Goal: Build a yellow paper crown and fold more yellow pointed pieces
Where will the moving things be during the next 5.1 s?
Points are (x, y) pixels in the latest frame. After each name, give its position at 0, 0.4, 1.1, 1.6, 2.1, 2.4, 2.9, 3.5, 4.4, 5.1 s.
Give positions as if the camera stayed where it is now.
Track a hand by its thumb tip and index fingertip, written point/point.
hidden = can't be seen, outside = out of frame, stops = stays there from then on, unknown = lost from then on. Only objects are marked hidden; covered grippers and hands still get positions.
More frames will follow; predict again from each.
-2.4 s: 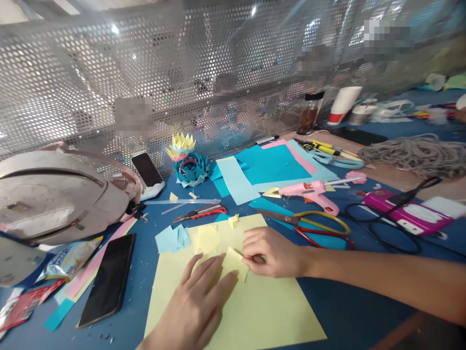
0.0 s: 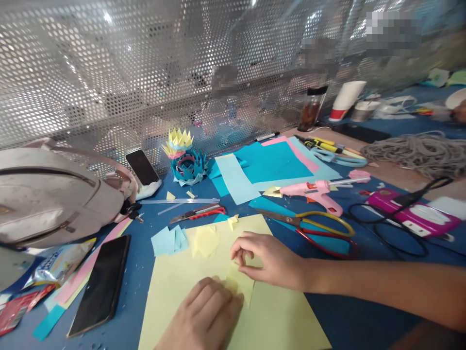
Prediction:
small folded yellow paper: (240, 283) (241, 287) (241, 289) (240, 290) (242, 291) (243, 292) (241, 292) (243, 289) (244, 293) (243, 295)
left hand: (230, 312)/(242, 298) (229, 306)/(238, 292) (219, 303)/(233, 289) (218, 305)/(233, 291) (223, 303)/(237, 288) (217, 306)/(240, 286) (216, 308)/(238, 284) (227, 310)/(239, 288) (229, 307)/(236, 300) (222, 304)/(232, 296)
right hand: (243, 267)/(235, 260) (235, 268)/(238, 272) (237, 270)/(239, 276) (238, 274)/(238, 278) (241, 283)/(238, 282) (243, 284)/(239, 281) (237, 284)/(229, 276) (242, 274)/(244, 265) (236, 280)/(238, 273) (238, 274)/(242, 279)

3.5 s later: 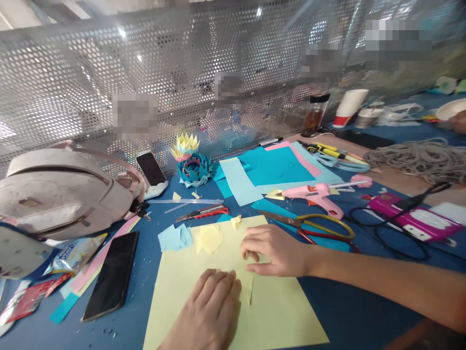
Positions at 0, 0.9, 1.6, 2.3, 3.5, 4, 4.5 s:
small folded yellow paper: (244, 283) (245, 287) (244, 289) (244, 289) (244, 281) (242, 273) (246, 275)
left hand: (229, 302)/(241, 282) (231, 299)/(237, 294) (224, 296)/(234, 289) (230, 301)/(239, 286) (228, 299)/(238, 285) (230, 301)/(241, 288) (228, 304)/(243, 287)
right hand: (244, 269)/(245, 262) (238, 276)/(240, 270) (240, 269)/(243, 275) (245, 278)/(246, 278) (251, 274)/(252, 270) (244, 258)/(249, 265) (244, 258)/(246, 263)

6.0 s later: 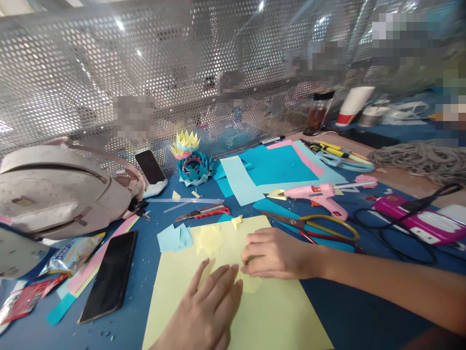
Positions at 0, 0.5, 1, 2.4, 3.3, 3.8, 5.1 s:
right hand: (250, 275)/(245, 273) (249, 273)/(246, 272) (251, 275)/(253, 275) (240, 270)/(241, 272) (243, 270)/(245, 273) (244, 262)/(247, 266) (247, 274)/(241, 278)

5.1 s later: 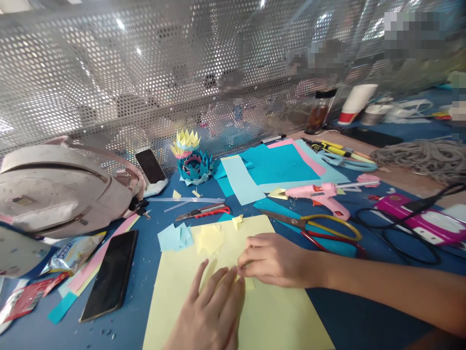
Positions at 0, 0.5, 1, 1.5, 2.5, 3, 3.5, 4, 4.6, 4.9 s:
small folded yellow paper: (246, 281) (243, 274) (235, 275) (242, 275) (244, 281) stops
left hand: (235, 307)/(243, 282) (238, 313)/(245, 280) (234, 311)/(245, 279) (225, 310)/(246, 283) (225, 305)/(243, 288) (226, 307)/(244, 289) (216, 308)/(241, 289) (217, 307)/(241, 291) (226, 307)/(246, 288) (225, 306)/(241, 292)
right hand: (248, 274)/(241, 277) (251, 270)/(260, 270) (241, 287)/(233, 272) (252, 268)/(263, 270) (243, 278)/(248, 272) (241, 274)/(249, 272) (255, 273)/(265, 275) (260, 288)/(268, 285) (253, 279)/(259, 280) (261, 289)/(268, 291)

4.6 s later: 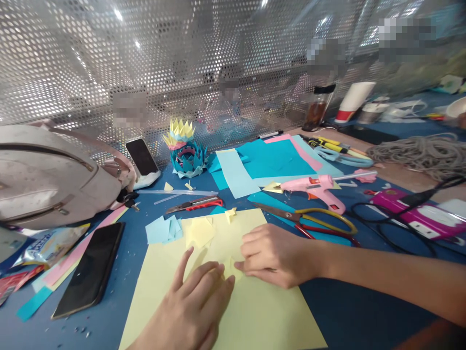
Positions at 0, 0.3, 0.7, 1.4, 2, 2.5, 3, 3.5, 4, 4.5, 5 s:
small folded yellow paper: (233, 269) (233, 272) (231, 275) (231, 274) (227, 274) (231, 276) (235, 278) (235, 276) (237, 278) (241, 288) (241, 291)
left hand: (213, 302)/(235, 282) (213, 301)/(230, 285) (212, 300)/(229, 288) (215, 302)/(228, 294) (212, 302)/(228, 301) (210, 308)/(231, 298) (206, 308)/(236, 280) (207, 308)/(237, 280) (205, 309)/(235, 286) (225, 318)/(241, 307) (217, 311)/(241, 303)
right hand: (244, 272)/(250, 274) (251, 282)/(259, 284) (248, 286)/(241, 281) (247, 289)/(242, 280) (246, 298)/(243, 286) (243, 276)/(228, 269) (241, 289)/(226, 275) (241, 279)/(237, 277) (249, 271)/(240, 286) (237, 268)/(236, 261) (235, 268)/(237, 269)

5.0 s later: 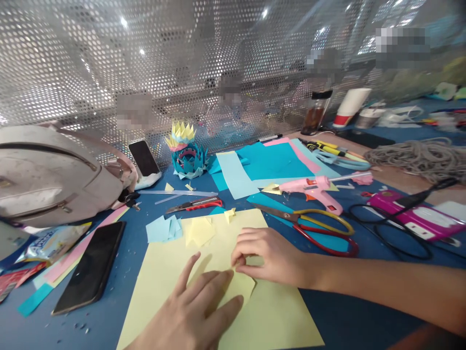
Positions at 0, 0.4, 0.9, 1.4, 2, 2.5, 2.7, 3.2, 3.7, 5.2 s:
left hand: (216, 308)/(239, 300) (210, 308)/(239, 299) (220, 310)/(239, 297) (223, 312)/(239, 298) (223, 311)/(238, 298) (221, 312)/(238, 299) (220, 313)/(238, 299) (214, 317)/(240, 301) (209, 316)/(247, 303) outside/(250, 298)
right hand: (233, 266)/(236, 267) (234, 264)/(237, 269) (237, 269)/(239, 269) (238, 268)/(241, 270) (238, 268)/(237, 270) (239, 270)/(242, 269) (239, 270)/(241, 270) (240, 269)/(255, 269) (234, 274)/(240, 264) (238, 267)/(236, 270)

